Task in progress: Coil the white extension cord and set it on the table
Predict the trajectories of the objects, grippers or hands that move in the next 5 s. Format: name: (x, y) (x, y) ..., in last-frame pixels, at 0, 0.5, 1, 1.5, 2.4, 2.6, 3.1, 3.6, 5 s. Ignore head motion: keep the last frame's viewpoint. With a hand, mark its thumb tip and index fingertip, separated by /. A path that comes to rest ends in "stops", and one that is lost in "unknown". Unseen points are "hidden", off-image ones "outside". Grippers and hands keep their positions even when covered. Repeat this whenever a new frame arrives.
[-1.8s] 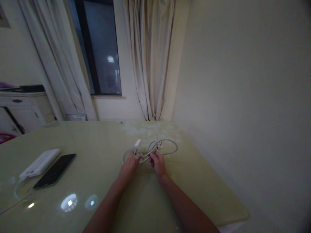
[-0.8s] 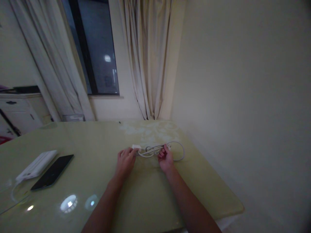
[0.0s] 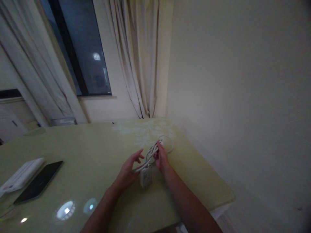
white extension cord: (150, 159) (150, 158) (144, 157) (144, 155) (132, 155) (132, 155) (133, 152) (138, 157) hidden
left hand: (140, 166)/(142, 151) (143, 167)/(147, 158) (125, 152)/(128, 148) (132, 156)/(128, 149) (113, 147)/(112, 146) (113, 147)/(111, 148) (114, 150)/(115, 145) (125, 152)/(123, 147) unknown
right hand: (156, 141)/(156, 147) (157, 141)/(156, 147) (164, 136)/(163, 143) (163, 137)/(162, 141) (150, 141)/(146, 144) (152, 140)/(150, 143) (156, 141)/(154, 143) (153, 147)/(151, 147) (151, 150)/(149, 147)

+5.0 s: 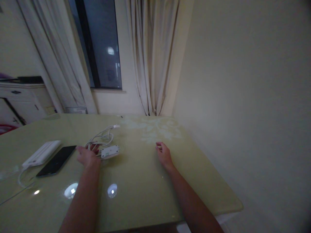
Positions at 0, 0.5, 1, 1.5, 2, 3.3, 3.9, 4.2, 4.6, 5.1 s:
white extension cord: hidden (102, 144) (102, 144) (102, 144) (102, 144) (140, 153) stops
right hand: (157, 147)/(155, 144) (152, 150)/(149, 147) (148, 152)/(146, 148) (149, 155)/(144, 153) (149, 152)/(146, 150) (161, 140)/(163, 135) (161, 140)/(162, 136) (162, 141)/(162, 136) (162, 141)/(162, 137) (162, 138)/(163, 136)

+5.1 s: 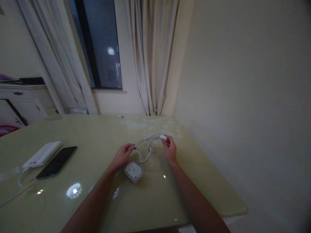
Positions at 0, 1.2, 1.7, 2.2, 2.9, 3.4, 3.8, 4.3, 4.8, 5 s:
white extension cord: (142, 155) (146, 161) (146, 161) (145, 164) (145, 171) (147, 174) (145, 173) (145, 167) (160, 149) (159, 150)
left hand: (136, 146)/(137, 147) (138, 149)/(138, 153) (137, 148)/(138, 151) (140, 150)/(140, 155) (144, 153)/(144, 155) (143, 151)/(146, 148) (140, 147)/(141, 145) (142, 153)/(142, 144) unknown
right hand: (163, 139)/(164, 136) (176, 134)/(177, 133) (168, 136)/(169, 134) (161, 138)/(162, 133) (154, 144)/(152, 141) (144, 157)/(145, 141) (147, 152)/(146, 151) (152, 148)/(152, 144) (177, 136)/(178, 138) (179, 135)/(179, 142)

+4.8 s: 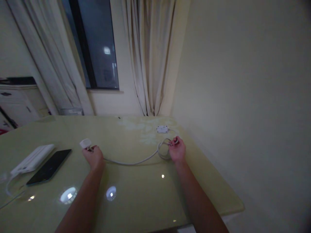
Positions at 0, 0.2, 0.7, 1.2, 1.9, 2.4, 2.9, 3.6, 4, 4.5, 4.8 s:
white extension cord: (157, 150) (157, 151) (148, 153) (146, 152) (141, 153) (141, 154) (131, 151) (128, 147) (134, 148) (137, 154) (142, 150)
right hand: (175, 136)/(176, 138) (177, 135)/(177, 142) (163, 139)/(160, 150) (168, 136)/(165, 139) (151, 148)/(154, 148) (149, 149)/(149, 145) (152, 143)/(148, 144) (142, 152)/(143, 150) (149, 145)/(147, 145) (155, 143)/(151, 143) (166, 139)/(163, 140)

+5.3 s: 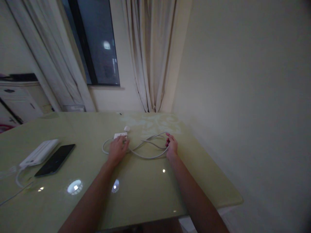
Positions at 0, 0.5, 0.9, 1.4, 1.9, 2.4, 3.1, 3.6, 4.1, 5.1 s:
white extension cord: (142, 145) (142, 145) (142, 144) (142, 143) (138, 143) (135, 144) (139, 147) (142, 145) (141, 145) (146, 143)
left hand: (129, 141)/(127, 138) (123, 144)/(117, 138) (121, 143)/(114, 138) (132, 140)/(131, 137) (123, 136)/(124, 133) (117, 142)/(117, 136) (142, 151)/(147, 146) (146, 151)/(147, 144) (141, 151)/(139, 145) (145, 152)/(145, 151)
right hand: (169, 134)/(166, 134) (173, 137)/(171, 137) (175, 136)/(171, 137) (167, 136)/(165, 137) (157, 143)/(156, 143) (153, 145)/(152, 141) (148, 145)/(146, 142) (153, 140)/(152, 135) (140, 154)/(139, 152) (148, 143)/(145, 150)

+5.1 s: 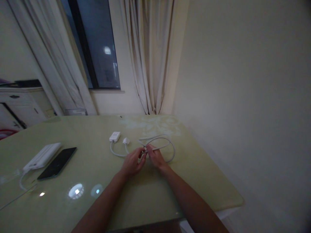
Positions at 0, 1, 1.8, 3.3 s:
white extension cord: (146, 145) (147, 146) (149, 148) (139, 152)
left hand: (145, 154)/(145, 153) (145, 154)/(146, 154) (146, 156)/(146, 146) (125, 140)/(120, 135)
right hand: (148, 145)/(145, 152) (145, 151)/(144, 142) (145, 150)/(141, 152) (138, 194)/(132, 181)

